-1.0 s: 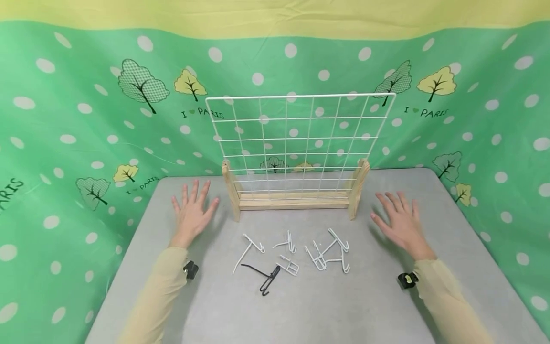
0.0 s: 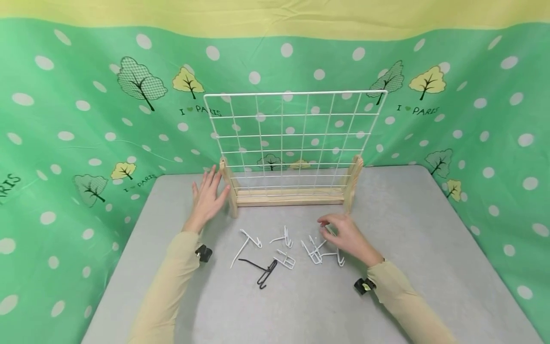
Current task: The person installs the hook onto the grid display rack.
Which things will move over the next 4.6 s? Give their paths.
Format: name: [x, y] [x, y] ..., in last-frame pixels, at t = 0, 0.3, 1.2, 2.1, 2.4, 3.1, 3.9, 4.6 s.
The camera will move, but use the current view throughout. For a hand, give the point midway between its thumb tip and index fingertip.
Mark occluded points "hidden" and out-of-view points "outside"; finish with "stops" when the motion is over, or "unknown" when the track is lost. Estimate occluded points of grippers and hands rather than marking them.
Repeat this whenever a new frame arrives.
long white wire hook: [313, 251] [312, 251] [308, 248] [312, 240] [317, 229] [327, 218] [341, 196] [350, 171]
left hand: [220, 177] [217, 168] [219, 163] stops
right hand: [318, 228] [313, 239] [308, 242] [311, 232] [318, 223] [328, 210] [344, 190] [353, 162]

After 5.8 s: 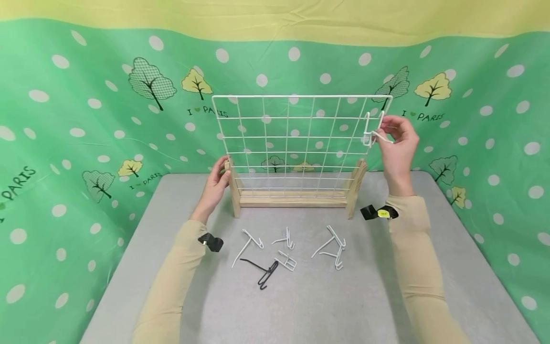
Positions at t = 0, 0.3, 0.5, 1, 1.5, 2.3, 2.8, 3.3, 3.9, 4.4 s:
right hand: [377, 123] [377, 121] [377, 122] [374, 129] [373, 143] [360, 173] [347, 194] [326, 213] [323, 236] [325, 236]

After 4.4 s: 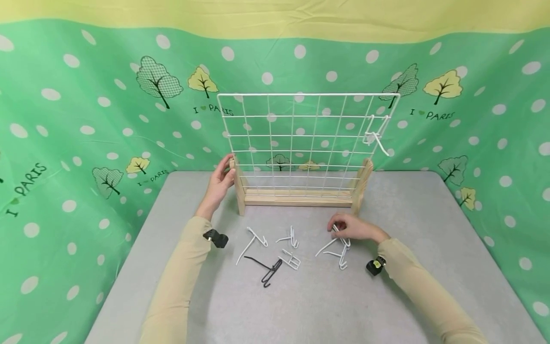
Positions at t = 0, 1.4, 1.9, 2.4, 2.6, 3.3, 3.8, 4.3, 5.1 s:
long white wire hook: [337, 238] [368, 241] [370, 238] [357, 224] [352, 220] [344, 214] [342, 206] [340, 198] [336, 187]
right hand: [329, 235] [365, 236] [369, 237] [359, 225] [355, 223] [346, 215] [344, 207] [342, 199] [338, 189]

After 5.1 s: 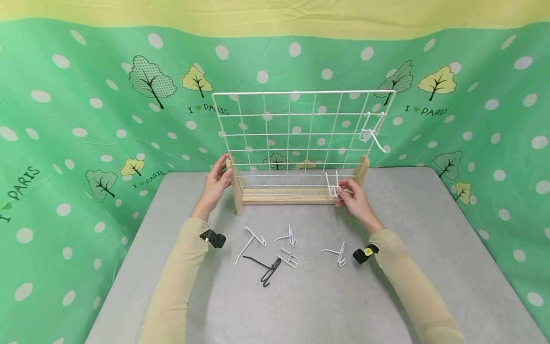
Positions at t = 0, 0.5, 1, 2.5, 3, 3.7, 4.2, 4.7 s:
right hand: [335, 187] [335, 185] [332, 189] [334, 208] [326, 226] [329, 248] [329, 253] [325, 244]

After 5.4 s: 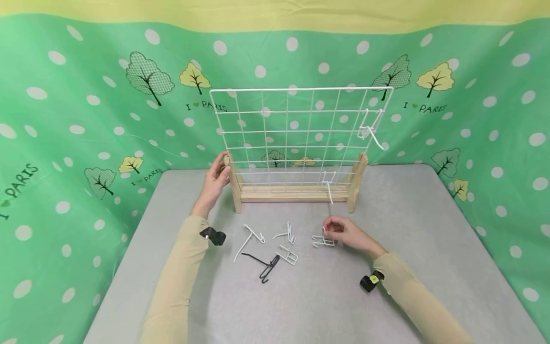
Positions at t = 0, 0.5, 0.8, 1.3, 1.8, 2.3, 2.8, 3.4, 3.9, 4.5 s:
short white wire hook: [323, 240] [319, 239] [317, 237] [312, 224] [303, 212] [309, 192] [314, 175] [321, 153] [324, 144] [324, 131]
right hand: [323, 235] [321, 236] [320, 236] [318, 221] [309, 208] [315, 189] [322, 171] [332, 149] [333, 138] [330, 125]

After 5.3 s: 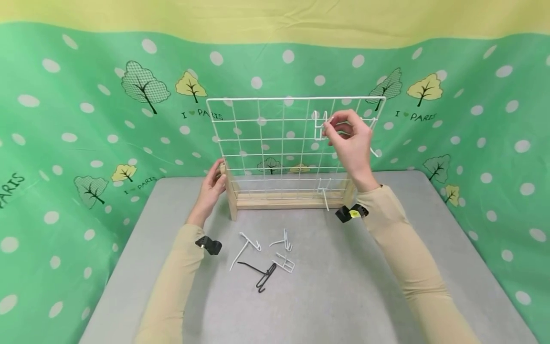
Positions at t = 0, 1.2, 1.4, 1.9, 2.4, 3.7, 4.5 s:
right hand: [326, 122] [319, 143] [319, 147] [310, 167] [299, 186] [287, 212] [282, 226]

